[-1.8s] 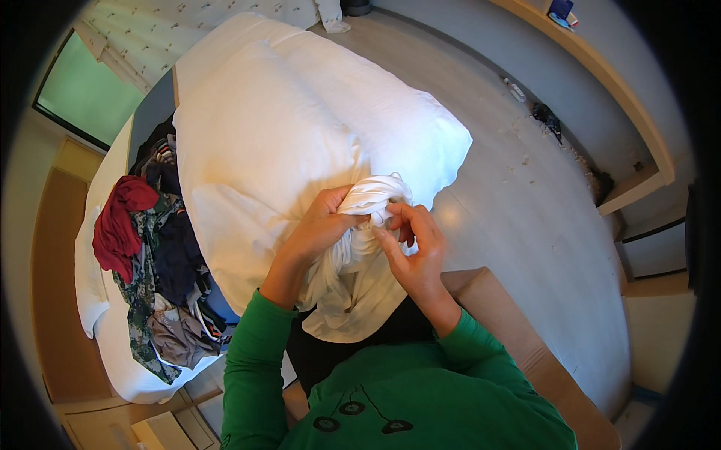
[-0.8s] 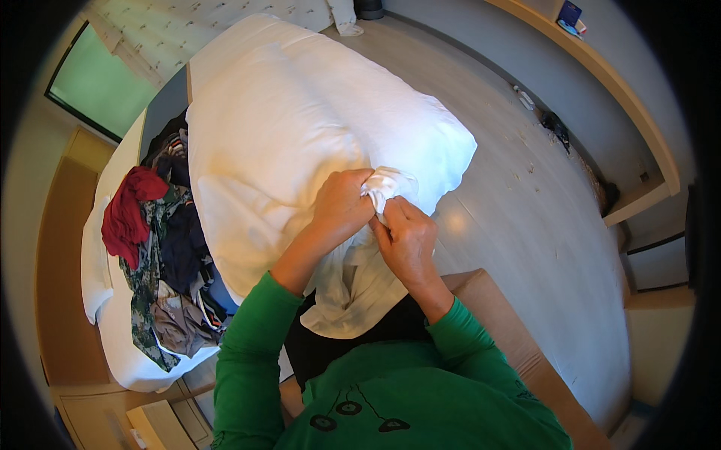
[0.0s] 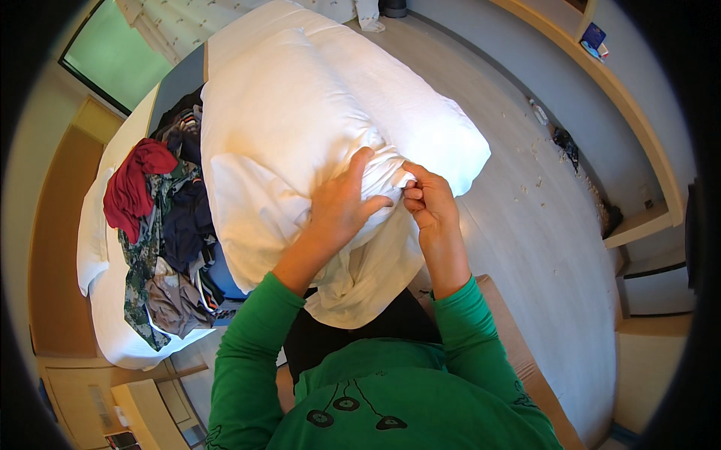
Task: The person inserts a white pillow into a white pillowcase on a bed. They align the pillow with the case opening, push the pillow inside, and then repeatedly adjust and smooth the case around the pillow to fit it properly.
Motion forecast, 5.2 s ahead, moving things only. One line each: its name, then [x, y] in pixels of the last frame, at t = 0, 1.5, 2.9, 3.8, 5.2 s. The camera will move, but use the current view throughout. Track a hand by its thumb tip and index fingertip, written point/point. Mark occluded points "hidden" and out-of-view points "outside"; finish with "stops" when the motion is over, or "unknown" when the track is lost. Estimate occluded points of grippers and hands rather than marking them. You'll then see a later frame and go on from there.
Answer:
white pillow: [287, 118] [284, 117] [287, 128] [287, 125] [223, 161]
white pillowcase: [355, 253] [360, 238] [346, 232] [324, 225] [317, 251]
left hand: [386, 203]/[368, 151] [377, 154]/[376, 141] [308, 232]/[305, 214] [248, 228]/[232, 216] [276, 260]/[261, 257]
right hand: [406, 162]/[405, 169] [426, 199]/[427, 203] [440, 191]/[438, 191] [443, 186]/[443, 186] [274, 246]/[242, 231]

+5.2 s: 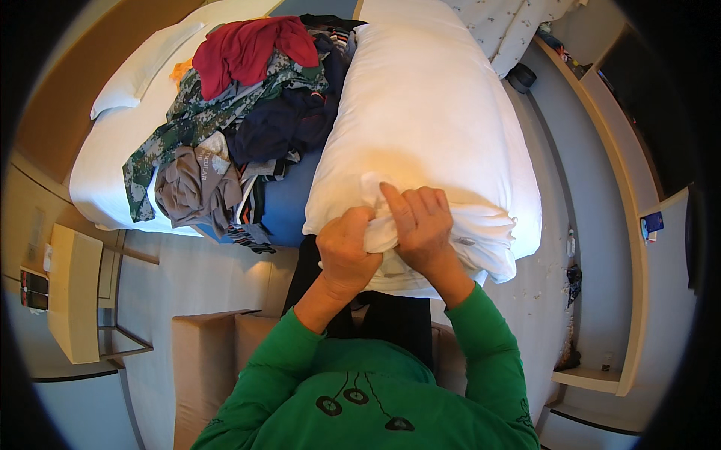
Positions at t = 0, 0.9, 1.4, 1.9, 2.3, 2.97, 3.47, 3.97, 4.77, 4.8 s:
white pillow: [415, 112] [407, 130] [416, 128] [443, 112] [440, 110] [438, 113] [435, 119] [434, 119] [441, 115] [442, 115]
white pillowcase: [434, 247] [408, 257] [405, 257] [427, 243] [427, 241] [430, 240] [419, 243] stops
left hand: [376, 227]/[373, 216] [377, 254]/[363, 231] [323, 208]/[321, 201] [438, 168]/[435, 161] [426, 173]/[425, 163] [429, 246]/[423, 179] [391, 205]/[399, 184] [400, 211]/[409, 192] [404, 223]/[415, 200] [403, 222]/[414, 199]
right hand: [392, 215]/[384, 182] [384, 220]/[376, 203] [379, 227]/[374, 209] [426, 206]/[436, 191] [429, 204]/[435, 173] [425, 200]/[427, 180] [410, 209]/[410, 187] [414, 215]/[409, 196] [433, 205]/[438, 181] [438, 206]/[444, 182]

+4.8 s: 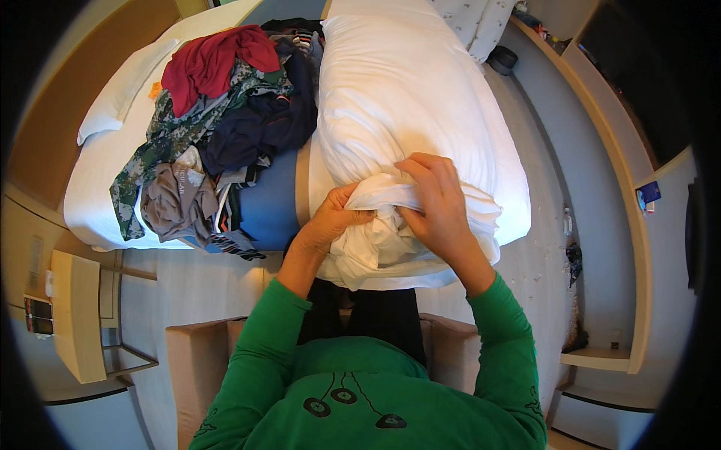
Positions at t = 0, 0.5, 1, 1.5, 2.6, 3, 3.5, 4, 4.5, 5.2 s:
white pillow: [400, 101] [403, 106] [401, 106] [404, 105] [416, 97] [420, 95] [429, 96] [440, 107] [419, 114] [408, 112]
white pillowcase: [394, 231] [390, 232] [389, 233] [386, 236] [410, 199] [415, 194] [425, 187] [416, 187] [397, 209] [396, 206]
left hand: [373, 215]/[384, 190] [383, 220]/[394, 200] [381, 220]/[390, 198] [382, 209]/[392, 195] [364, 138]/[368, 122] [365, 181]/[345, 151] [365, 133]/[367, 123] [346, 100]/[338, 98] [325, 219]/[317, 216] [336, 213]/[346, 228]
right hand: [405, 194]/[406, 169] [402, 197]/[401, 189] [392, 225]/[399, 216] [381, 217]/[395, 212] [450, 206]/[444, 211] [453, 180]/[452, 200] [415, 231]/[396, 230] [381, 251]/[381, 258] [332, 255]/[347, 264] [355, 260]/[356, 250]

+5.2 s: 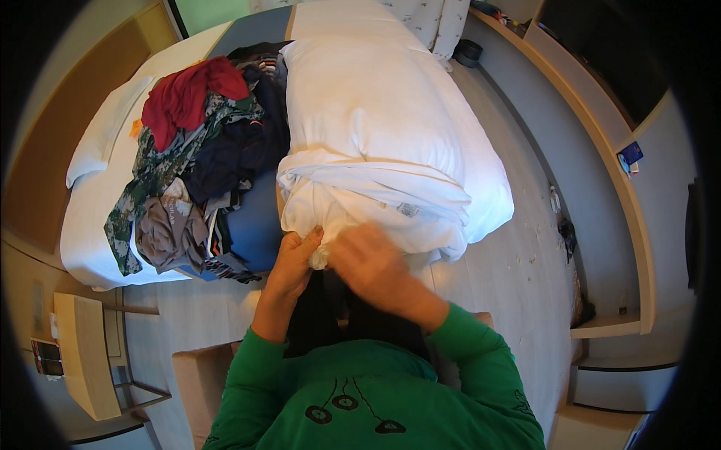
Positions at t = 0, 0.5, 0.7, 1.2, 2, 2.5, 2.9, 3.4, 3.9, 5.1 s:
white pillow: [370, 118] [361, 107] [354, 87] [359, 108] [366, 114] [365, 112] [377, 110] [377, 100] [341, 108] [349, 114]
white pillowcase: [372, 208] [357, 214] [360, 197] [355, 199] [352, 200] [338, 197] [343, 191] [352, 192] [325, 206] [356, 227]
left hand: [316, 223]/[328, 236] [319, 229]/[326, 252] [320, 240]/[325, 263] [248, 196]/[269, 209] [252, 191]/[248, 200] [426, 254]/[454, 234] [414, 208]/[423, 188] [370, 153]/[371, 163] [355, 281]/[355, 271] [312, 202]/[295, 183]
right hand: [338, 263]/[337, 253] [325, 168]/[343, 155] [339, 116]/[361, 112] [377, 144]/[390, 128] [427, 171]/[440, 170] [424, 175]/[431, 174] [420, 177]/[428, 173] [407, 151]/[416, 146] [398, 125]/[399, 122] [409, 126]/[404, 115]

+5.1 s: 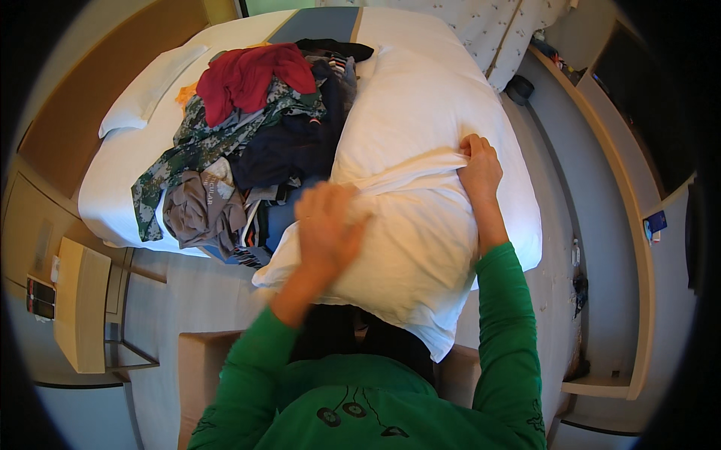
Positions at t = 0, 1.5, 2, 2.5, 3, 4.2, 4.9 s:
white pillow: [411, 135] [425, 152] [433, 159] [445, 146] [432, 150] [419, 142] [421, 144]
white pillowcase: [394, 247] [423, 252] [434, 264] [435, 260] [408, 255] [391, 241] [364, 252]
left hand: [364, 217]/[352, 195] [366, 248]/[384, 210] [394, 224]/[406, 207] [388, 159]/[400, 147] [342, 155]/[345, 151] [451, 327]/[453, 305] [399, 366]/[380, 353]
right hand: [465, 160]/[464, 148] [344, 285]/[344, 276] [386, 326]/[391, 319] [388, 363]/[389, 357] [323, 340]/[328, 334] [476, 213]/[479, 194] [470, 191]/[472, 180]

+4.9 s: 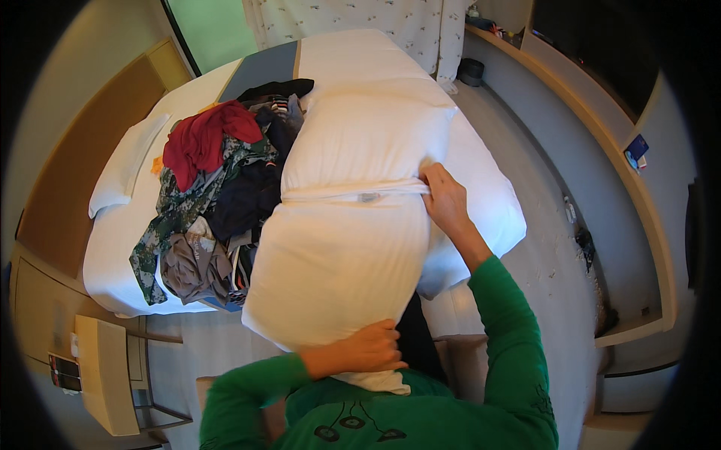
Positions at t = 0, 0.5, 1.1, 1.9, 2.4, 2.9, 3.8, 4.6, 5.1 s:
white pillow: [363, 157] [359, 148] [351, 145] [336, 143] [332, 161] [333, 132] [400, 162] [409, 168] [411, 147]
white pillowcase: [338, 270] [353, 273] [343, 274] [361, 272] [356, 267] [351, 265] [326, 254] [334, 253] [349, 249]
left hand: [403, 369]/[381, 360] [433, 355]/[421, 350] [357, 282]/[338, 277] [352, 296]/[340, 304] [351, 299]/[334, 313] [335, 299]/[326, 298] [394, 314]/[392, 315] [372, 295]/[344, 253] [374, 321]/[354, 287]
right hand: [424, 186]/[421, 175] [400, 155]/[390, 151] [359, 184]/[343, 171] [314, 193]/[318, 183] [291, 172]/[292, 167] [303, 173]/[325, 167] [466, 182]/[464, 193] [432, 214]/[441, 211] [488, 174]/[495, 181]

